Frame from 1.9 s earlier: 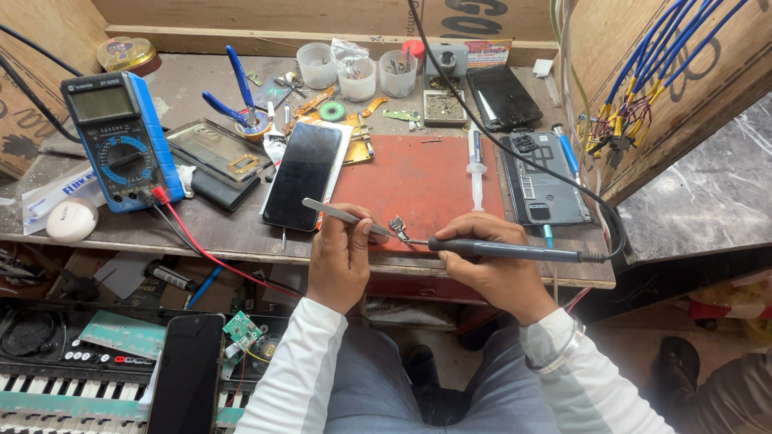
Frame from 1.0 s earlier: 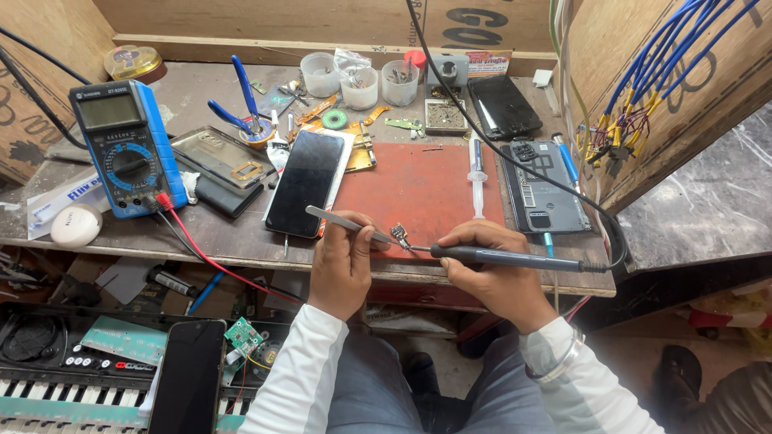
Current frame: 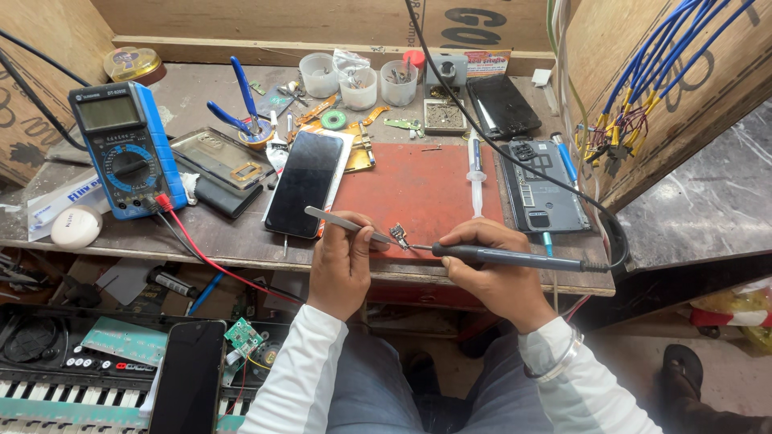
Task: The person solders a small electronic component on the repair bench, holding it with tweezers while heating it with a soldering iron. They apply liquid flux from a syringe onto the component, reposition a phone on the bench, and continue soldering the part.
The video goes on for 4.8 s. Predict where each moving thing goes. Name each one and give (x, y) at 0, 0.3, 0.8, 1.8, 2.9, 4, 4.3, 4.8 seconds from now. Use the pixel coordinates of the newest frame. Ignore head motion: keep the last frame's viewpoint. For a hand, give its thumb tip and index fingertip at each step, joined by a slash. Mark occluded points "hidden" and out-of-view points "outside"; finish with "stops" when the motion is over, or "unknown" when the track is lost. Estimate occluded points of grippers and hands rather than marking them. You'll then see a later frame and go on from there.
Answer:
metal tweezers: (349, 225) (350, 225) (350, 225) (367, 179) (386, 209) (358, 215) (372, 197) (371, 198)
gray soldering iron: (507, 257) (505, 258) (503, 256) (497, 239) (513, 231) stops
small circuit board component: (398, 235) (399, 235) (399, 235) (394, 229) (390, 229) (398, 221) (397, 219) (399, 230)
left hand: (370, 228)/(366, 226) (370, 226)/(366, 225) (370, 228)/(366, 225) (381, 209)/(365, 203) (386, 245)/(385, 227) (382, 229)/(368, 225) (380, 221)/(364, 219) (383, 230)/(366, 223)
right hand: (447, 258)/(445, 245) (448, 258)/(445, 247) (455, 236)/(452, 215) (458, 217)/(451, 201) (471, 208)/(461, 197) stops

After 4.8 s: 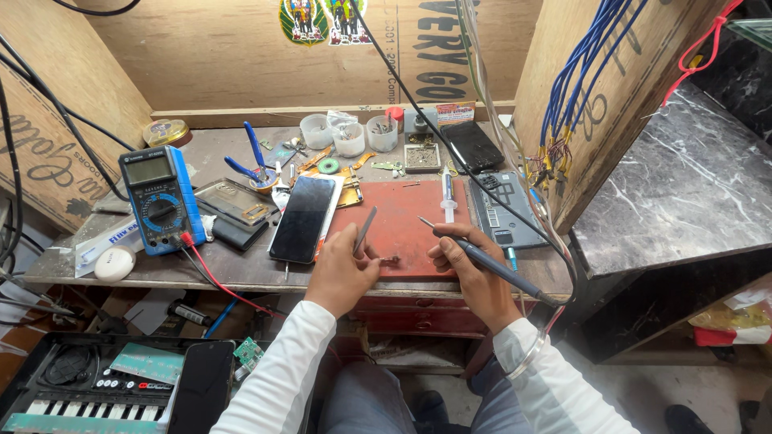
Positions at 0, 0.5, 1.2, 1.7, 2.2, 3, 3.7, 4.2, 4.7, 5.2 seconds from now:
metal tweezers: (363, 234) (335, 238) (344, 245) (349, 250) stops
gray soldering iron: (485, 259) (483, 260) (483, 276) (475, 298) (475, 301) stops
left hand: (376, 261)/(359, 255) (343, 246)/(343, 243) (358, 249)/(354, 246) (362, 253)/(355, 247) stops
right hand: (447, 241)/(438, 231) (443, 248)/(439, 232) (427, 265)/(431, 256) (416, 274)/(427, 275) (416, 272)/(434, 282) stops

